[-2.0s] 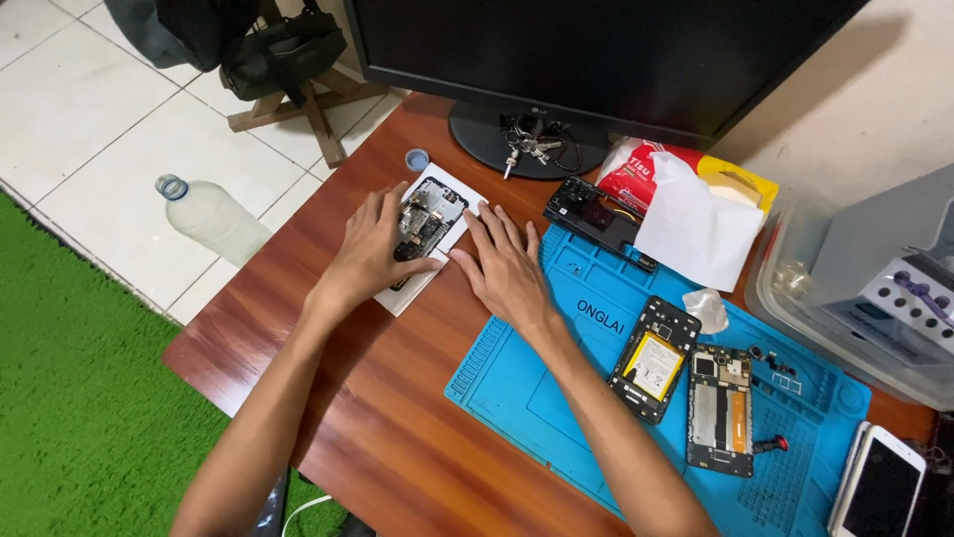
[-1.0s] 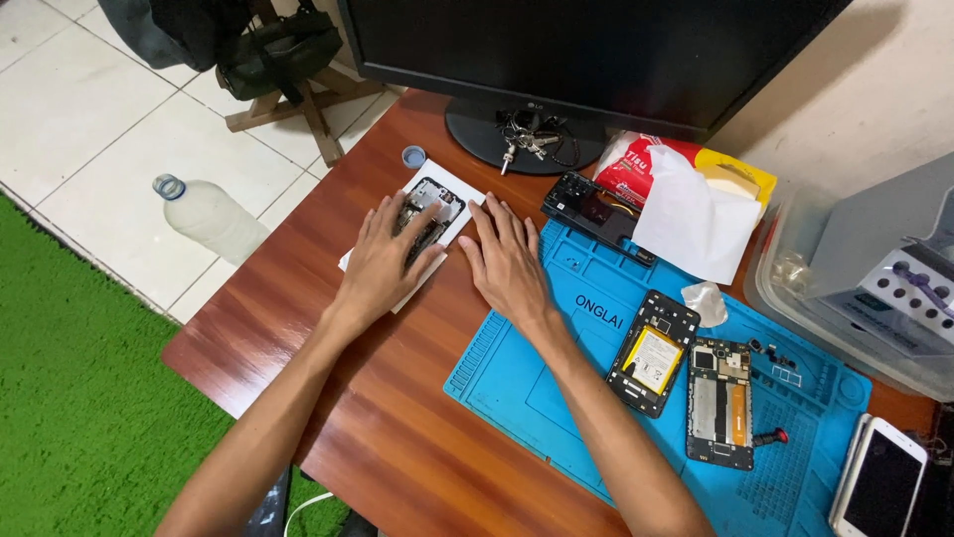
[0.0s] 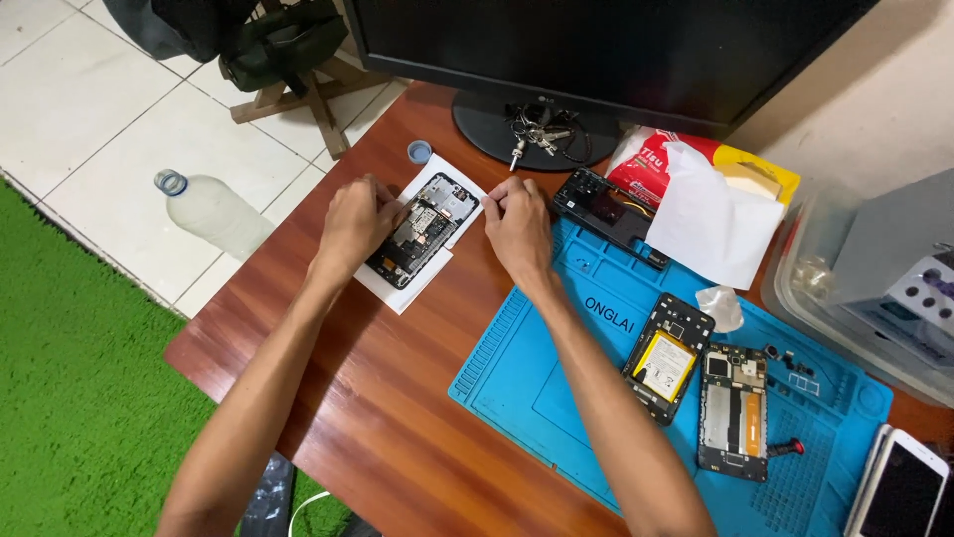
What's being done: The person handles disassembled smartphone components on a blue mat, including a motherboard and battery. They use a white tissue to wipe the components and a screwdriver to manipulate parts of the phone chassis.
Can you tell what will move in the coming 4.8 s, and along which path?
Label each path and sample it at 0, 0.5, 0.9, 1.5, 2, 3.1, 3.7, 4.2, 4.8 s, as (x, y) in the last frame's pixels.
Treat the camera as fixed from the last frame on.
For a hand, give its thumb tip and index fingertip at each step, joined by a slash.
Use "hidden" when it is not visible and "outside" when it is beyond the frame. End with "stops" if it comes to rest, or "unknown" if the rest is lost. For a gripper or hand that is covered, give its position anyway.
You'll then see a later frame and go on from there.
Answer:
black phone frame with yellow-edged battery: (666, 358) (666, 358) (666, 358) (666, 358) (667, 361) (605, 321) (486, 257) (493, 265) (493, 265)
open phone with motherboard and orange flex cable: (733, 412) (733, 412) (733, 412) (733, 412) (754, 423) (745, 420) (747, 409) (721, 391) (705, 354)
left hand: (400, 205)/(391, 206) (399, 213)/(386, 213) (397, 208)/(375, 195) (382, 189)/(364, 182) (676, 373)/(664, 305) (608, 323)/(602, 283) (494, 255)/(472, 227) (614, 284)/(606, 271) (684, 293)/(728, 357)
right hand: (485, 204)/(494, 203) (486, 202)/(493, 203) (479, 187)/(483, 189) (646, 308)/(641, 290) (762, 394)/(775, 359) (759, 389)/(759, 354) (770, 378)/(768, 338) (752, 369)/(758, 332) (899, 424)/(896, 426)

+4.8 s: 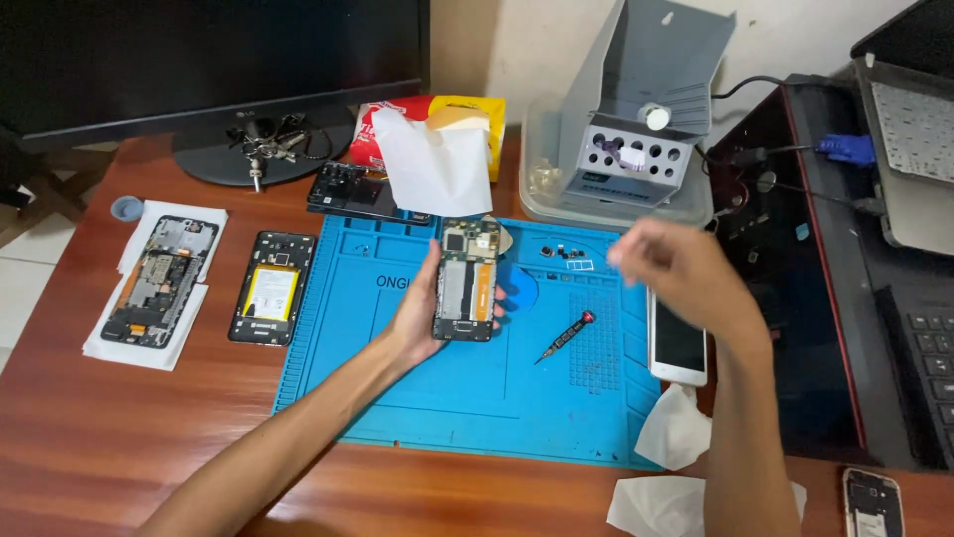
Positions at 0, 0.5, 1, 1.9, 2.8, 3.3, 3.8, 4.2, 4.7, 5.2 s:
small black screwdriver with red cap: (565, 337) (565, 337) (557, 338) (513, 306) (505, 311) (486, 310) (497, 319) (487, 314) (509, 317) (506, 309)
left hand: (430, 235)/(499, 271) (425, 239)/(489, 266) (434, 249)/(486, 266) (421, 247)/(479, 263) (424, 256)/(474, 256) (432, 263)/(460, 242) stops
right hand: (616, 263)/(615, 266) (543, 338)/(545, 323) (573, 348)/(572, 344) (501, 329)/(513, 319) (502, 334)/(508, 324) (492, 305)/(520, 344) (487, 334)/(492, 287) (497, 311)/(501, 322) (504, 327)/(501, 329) (502, 316)/(503, 317)

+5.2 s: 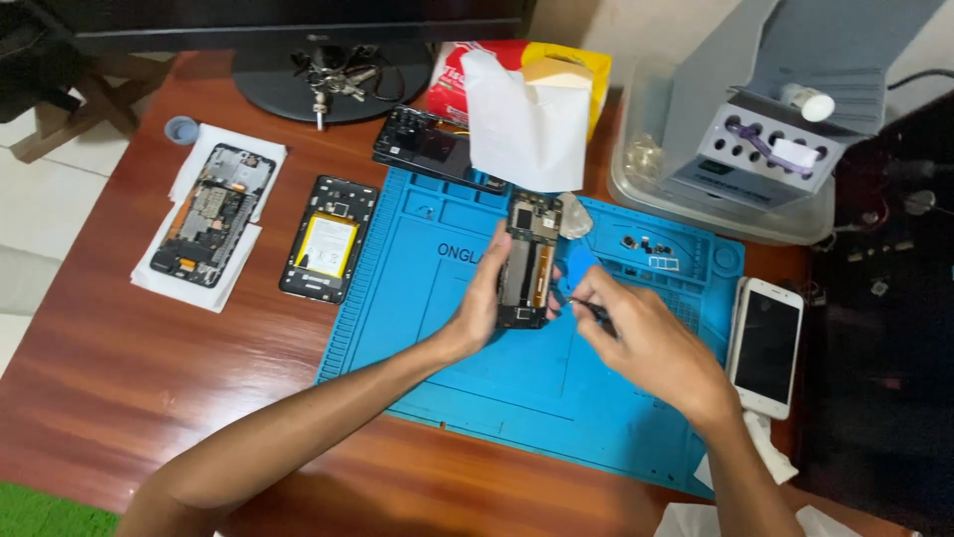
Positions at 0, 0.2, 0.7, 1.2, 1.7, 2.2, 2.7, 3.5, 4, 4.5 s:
open phone with motherboard and orange flex cable: (529, 260) (538, 268) (569, 289) (584, 270) (576, 271) (533, 243) (507, 228) stops
small black screwdriver with red cap: (593, 310) (614, 304) hidden hidden hidden hidden (581, 302) (568, 300) (554, 304) (545, 300)
left hand: (504, 236)/(537, 220) (515, 238)/(552, 230) (547, 279)/(572, 291) (516, 269)/(541, 271) (547, 276)/(569, 267) (496, 213)/(571, 223) (479, 198)/(543, 230) (478, 204)/(533, 220) (481, 211)/(515, 191) (484, 213)/(524, 195)
right hand: (578, 313)/(579, 314) (583, 285)/(592, 298) (380, 253)/(365, 253) (345, 270)/(353, 280) (332, 263)/(330, 274) (573, 268)/(561, 242) (572, 311)/(569, 297) (562, 314)/(558, 297) (555, 321)/(554, 284) (556, 292)/(563, 326)

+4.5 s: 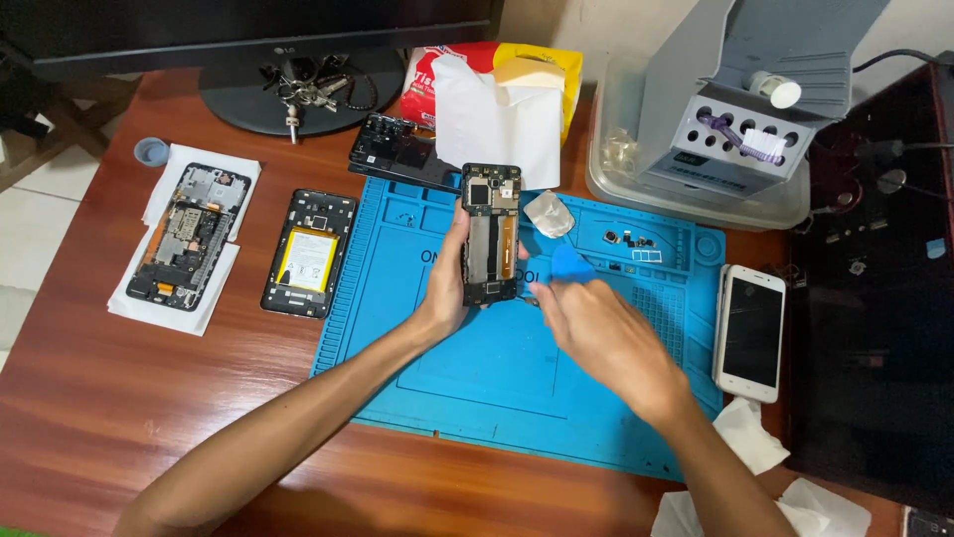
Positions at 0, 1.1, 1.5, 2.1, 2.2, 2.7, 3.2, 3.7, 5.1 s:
small black screwdriver with red cap: (532, 300) (560, 308) (561, 301) hidden hidden hidden (538, 273) (526, 282) hidden
left hand: (465, 216)/(505, 195) (462, 210)/(521, 220) (462, 201)/(512, 214) (473, 253)/(474, 200) (463, 202)/(521, 215) (466, 198)/(522, 220) (461, 200)/(498, 205) (467, 200)/(512, 215) (470, 219)/(471, 202)
right hand: (542, 291)/(551, 324) (551, 312)/(545, 309) (560, 315)/(553, 306) (352, 316)/(331, 297) (317, 319)/(309, 294) (361, 295)/(348, 277) (533, 279)/(529, 262) (520, 294)/(508, 271) (515, 278)/(521, 295)

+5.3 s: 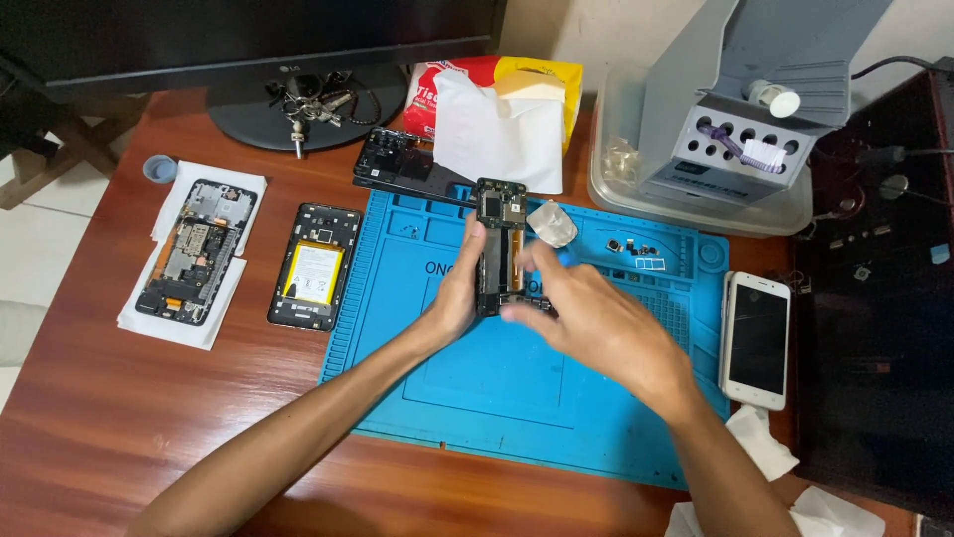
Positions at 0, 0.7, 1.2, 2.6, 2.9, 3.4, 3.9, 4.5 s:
black phone frame with yellow-edged battery: (315, 267) (315, 267) (315, 267) (315, 267) (315, 267) (314, 266) (320, 254) (581, 311)
open phone with motherboard and orange flex cable: (501, 248) (499, 247) (521, 265) (510, 285) stops
small black screwdriver with red cap: (529, 303) (542, 294) (575, 267) (607, 276) (620, 277) (640, 297) (660, 304) (673, 305)
left hand: (485, 221)/(485, 200) (473, 217)/(469, 206) (502, 235)/(515, 215) (382, 253)/(329, 205) (358, 235)/(314, 189) (325, 224)/(325, 201) (303, 194)/(309, 195) (572, 254)/(586, 244)
right hand: (527, 310)/(523, 278) (539, 308)/(530, 293) (573, 275)/(575, 269) (599, 288)/(599, 284) (607, 287)/(607, 280) (634, 305)/(626, 302) (643, 310)/(651, 316) (654, 311)/(647, 317)

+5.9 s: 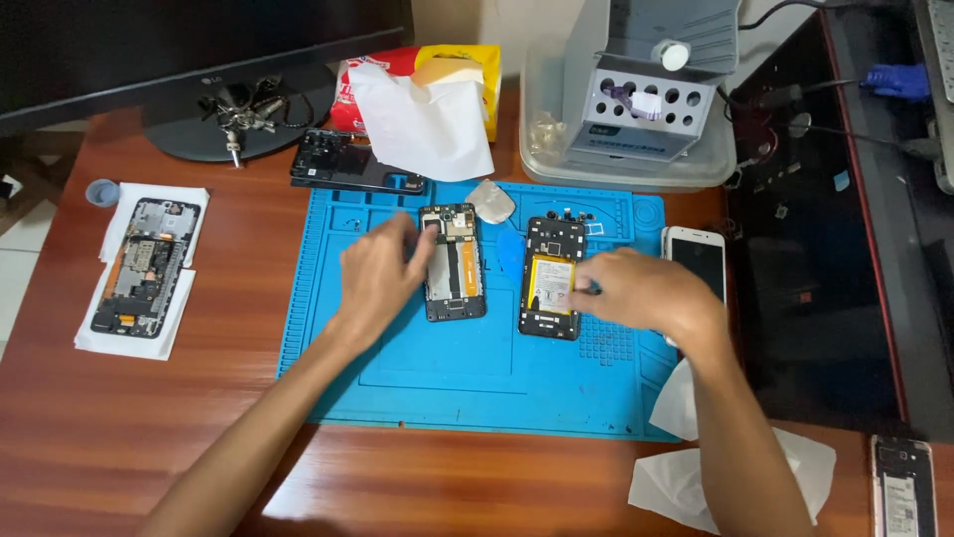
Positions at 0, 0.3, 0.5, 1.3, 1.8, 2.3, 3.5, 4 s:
black phone frame with yellow-edged battery: (552, 277) (552, 277) (552, 277) (548, 277) (539, 269) (520, 267) (254, 259) (264, 259)
open phone with motherboard and orange flex cable: (452, 263) (452, 263) (452, 263) (446, 292) stops
small black screwdriver with red cap: (590, 289) (611, 265) hidden hidden hidden hidden (571, 293) (571, 293)
left hand: (436, 232)/(415, 250) (440, 251)/(415, 262) (430, 249)/(414, 263) (426, 274)/(418, 264) (433, 257)/(418, 277) (490, 294)/(499, 270) (221, 286)/(229, 267) (225, 286)/(229, 268)
right hand: (575, 299)/(585, 313) (591, 276)/(613, 292) (574, 275)/(601, 285) (564, 273)/(574, 282) (550, 263)/(563, 283) (541, 261)/(549, 283) (550, 270)/(547, 261) (528, 279)/(535, 262)

